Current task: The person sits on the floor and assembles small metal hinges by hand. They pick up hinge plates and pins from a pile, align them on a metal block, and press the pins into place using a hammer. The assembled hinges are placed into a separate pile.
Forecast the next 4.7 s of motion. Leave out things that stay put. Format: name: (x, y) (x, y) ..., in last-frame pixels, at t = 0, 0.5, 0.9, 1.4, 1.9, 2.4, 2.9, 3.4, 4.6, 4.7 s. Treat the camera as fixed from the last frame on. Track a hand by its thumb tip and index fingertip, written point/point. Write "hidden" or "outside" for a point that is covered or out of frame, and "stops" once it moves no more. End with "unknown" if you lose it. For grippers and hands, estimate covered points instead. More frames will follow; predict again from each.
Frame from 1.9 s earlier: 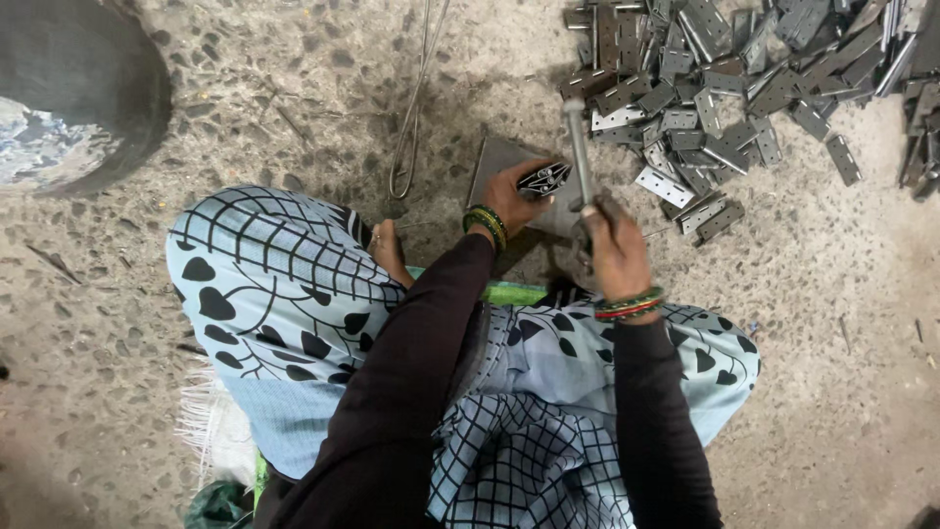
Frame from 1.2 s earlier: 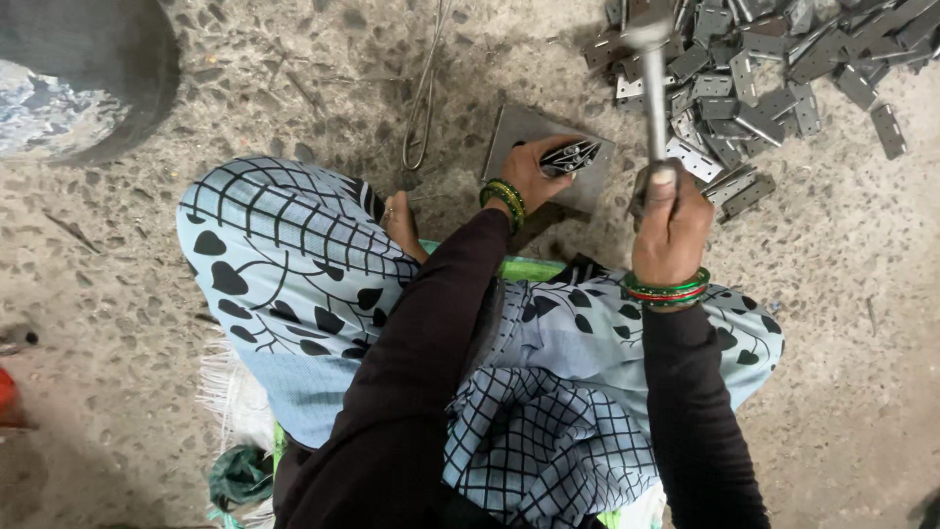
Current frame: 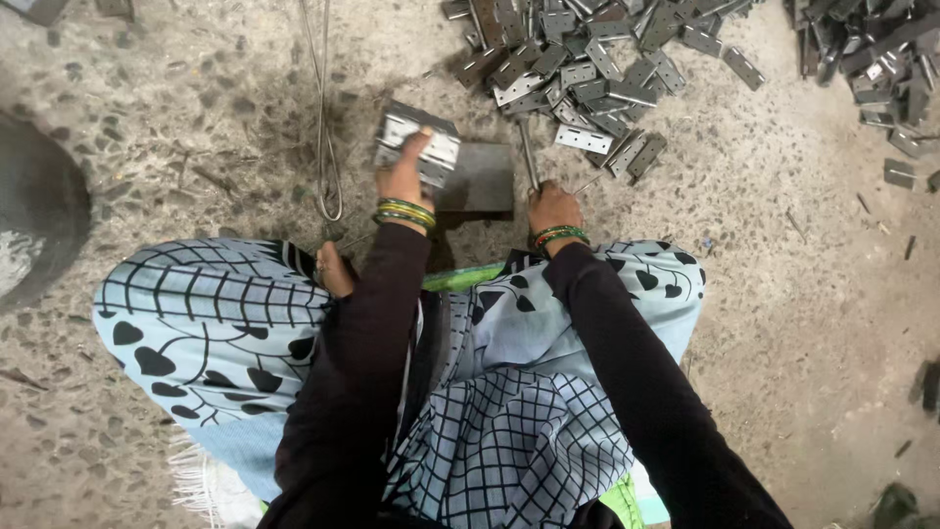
stack of metal hinges: hidden hidden hidden (457, 177) (446, 174) (436, 155) (434, 156) (455, 159) (441, 168) (441, 169)
steel hinge: hidden hidden (639, 153) (557, 105) (482, 161) (461, 152) (477, 152) (463, 152) hidden hidden
shiny steel hinge: (583, 140) (583, 140) (583, 140) (583, 140) (583, 140) (583, 140) (583, 140) hidden (535, 144) (535, 140)
left hand: (424, 138)/(409, 140) (198, 70)/(121, 36) (223, 82)/(179, 24) (476, 188)/(455, 175) (466, 163)/(444, 163) (461, 155)/(449, 147) (450, 150)/(443, 150) (454, 141)/(456, 139) (453, 153)/(453, 157) (452, 153)/(453, 159)
right hand: (534, 191)/(545, 195) (631, 137)/(640, 139) (641, 149)/(659, 165) (560, 122)/(555, 110) (488, 168)/(495, 185) (480, 164)/(475, 166) (505, 148)/(497, 158) (596, 129)/(607, 93) (533, 147)/(549, 143) (550, 126)/(548, 136)

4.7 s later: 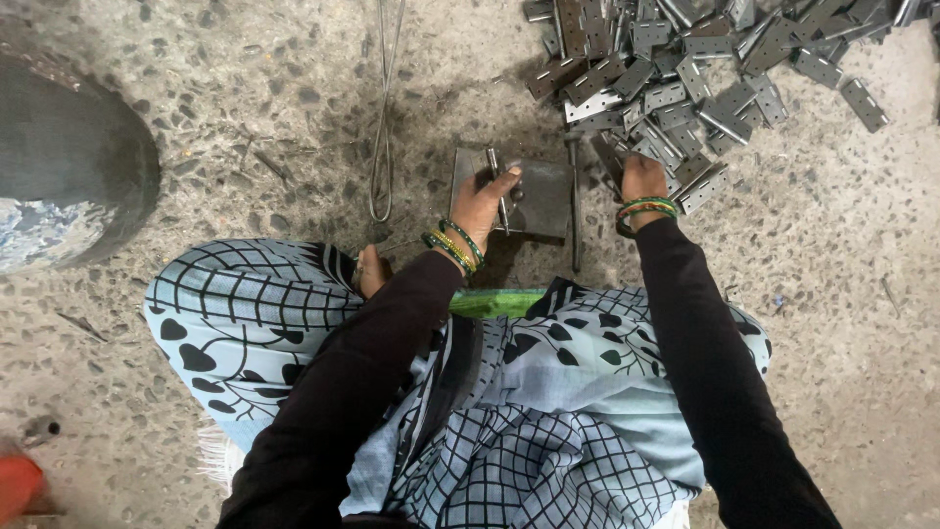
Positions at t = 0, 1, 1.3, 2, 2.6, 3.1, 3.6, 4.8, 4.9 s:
shiny steel hinge: (609, 156) (529, 175) (526, 180) hidden hidden hidden hidden hidden hidden
dark steel hinge: hidden hidden hidden hidden (656, 145) (536, 184) (602, 164) (526, 163) hidden
left hand: (514, 173)/(514, 176) (520, 183)/(508, 187) (518, 185)/(509, 182) (504, 177)/(496, 174) (510, 172)/(508, 169) (519, 175)/(507, 166) (504, 161)/(507, 168) (505, 171)/(493, 177) (509, 175)/(496, 170)
right hand: (630, 146)/(625, 155) (542, 195)/(542, 187) (540, 188)/(544, 184) (589, 168)/(591, 154) (648, 150)/(652, 141) (553, 182)/(540, 183) (599, 197)/(588, 175) (536, 197)/(538, 184) (518, 220)/(522, 193)

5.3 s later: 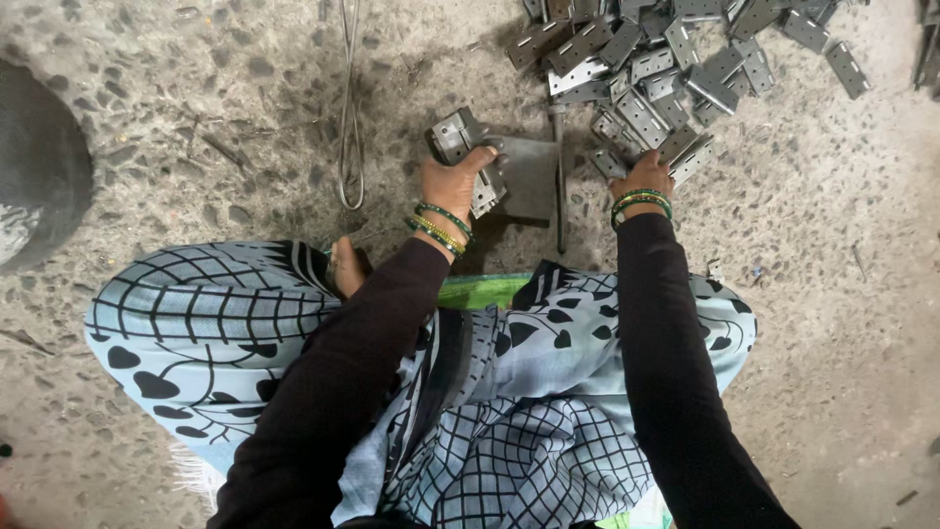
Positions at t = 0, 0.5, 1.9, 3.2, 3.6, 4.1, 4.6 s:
grey steel hinge: (609, 165) (627, 86) hidden hidden hidden hidden hidden
grey steel hinge: (618, 137) hidden (612, 137) (516, 147) (525, 152) hidden hidden
right hand: (613, 181)/(660, 151) (644, 114)/(626, 105) (628, 152)/(653, 144) (521, 172)/(524, 164) (545, 152)/(535, 157) (545, 179)/(534, 162) (695, 156)/(726, 172)

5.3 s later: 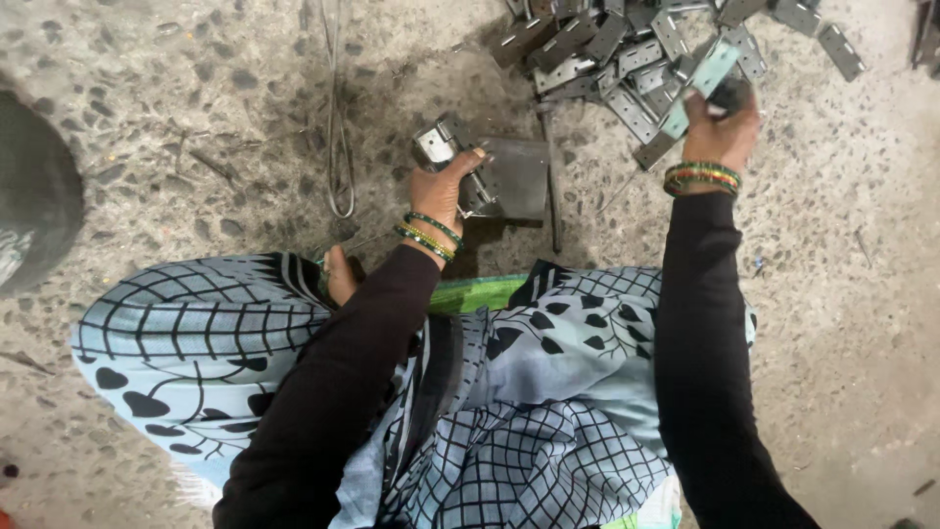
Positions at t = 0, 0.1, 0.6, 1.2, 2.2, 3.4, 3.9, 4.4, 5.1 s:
stack of metal hinges: (457, 166) (463, 161) (458, 159) (460, 173) (461, 159) (459, 153) (467, 155) (470, 151) (458, 148)
silver steel hinge: (702, 85) (714, 59) (532, 148) (509, 128) hidden hidden hidden hidden hidden
dark brown hinge: (656, 147) (656, 147) (656, 147) (656, 147) (656, 147) (656, 147) (656, 147) (679, 135) (607, 112)
steel hinge: hidden hidden hidden hidden (606, 57) (509, 144) hidden hidden hidden
left hand: (485, 155)/(470, 148) (478, 151)/(462, 150) (481, 152)/(467, 150) (491, 161)/(473, 150) (481, 153)/(470, 147) (480, 149)/(471, 154) (488, 147)/(476, 140) (476, 134)/(471, 129) (473, 141)/(467, 134)
right hand: (697, 96)/(724, 88) (692, 89)/(729, 65) (539, 179)/(556, 140) (545, 153)/(546, 130) (605, 113)/(590, 69) (536, 143)/(526, 144) (502, 208)/(499, 157) (664, 147)/(710, 147) (617, 111)/(590, 104)

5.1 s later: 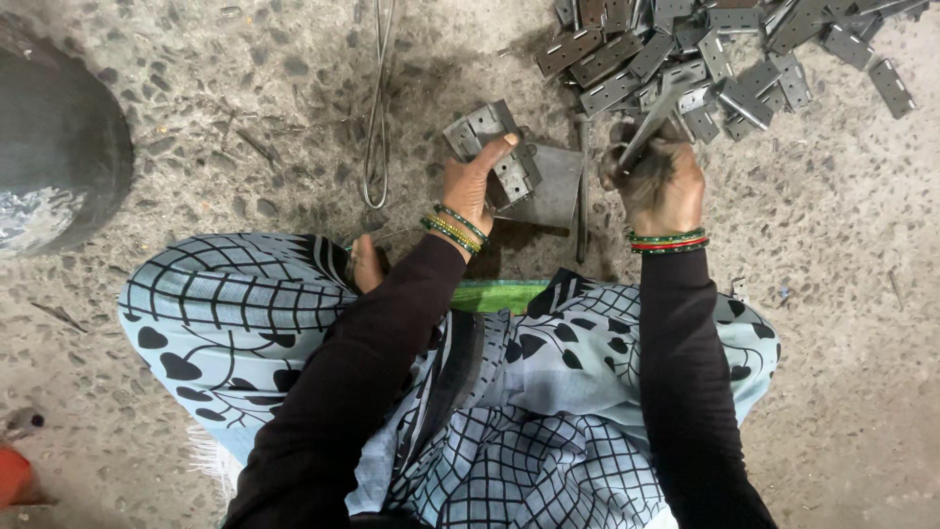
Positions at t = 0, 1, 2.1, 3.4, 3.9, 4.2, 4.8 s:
metal rod hammer: (583, 188) hidden (594, 159) (575, 172) (580, 174) (649, 137) (596, 162)
stack of metal hinges: (493, 153) (485, 161) (544, 162) (560, 168) (552, 174) stops
dark brown hinge: (649, 129) (564, 138) hidden hidden hidden hidden hidden
left hand: (510, 147)/(502, 139) (505, 144)/(492, 154) (556, 191)/(550, 136) (564, 194)/(560, 151) stops
right hand: (659, 129)/(631, 120) (569, 157)/(573, 158) (605, 180)/(602, 188) (583, 207)/(588, 207) (593, 205)/(602, 211) (653, 186)/(637, 206) (609, 196)/(604, 214)

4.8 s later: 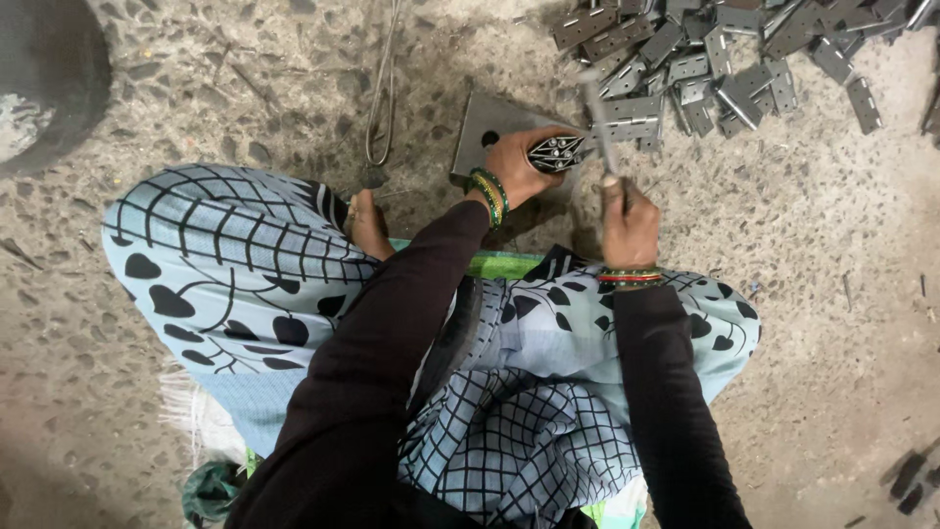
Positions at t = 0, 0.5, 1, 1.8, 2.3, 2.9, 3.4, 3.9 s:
metal rod hammer: (604, 143) (607, 145) (613, 210) stops
stack of metal hinges: (557, 153) (563, 153) (524, 111) hidden hidden hidden hidden hidden
stack of metal hinges: hidden hidden hidden hidden (532, 150) (535, 169) (554, 162) (534, 156)
dark steel hinge: hidden hidden hidden hidden hidden (732, 126) (590, 168) (585, 147)
left hand: (562, 174)/(571, 134) (564, 174)/(569, 135) (538, 97)/(516, 88) (450, 48)/outside (541, 140)/(547, 132) (534, 147)/(550, 157) (550, 146)/(575, 138) (534, 131)/(541, 126)
right hand: (614, 177)/(604, 197) (618, 186)/(606, 195) (625, 184)/(635, 182) (677, 123)/(701, 111) (677, 139)/(702, 115) (739, 131)/(748, 127) (598, 159)/(591, 162) (581, 164)/(583, 184)

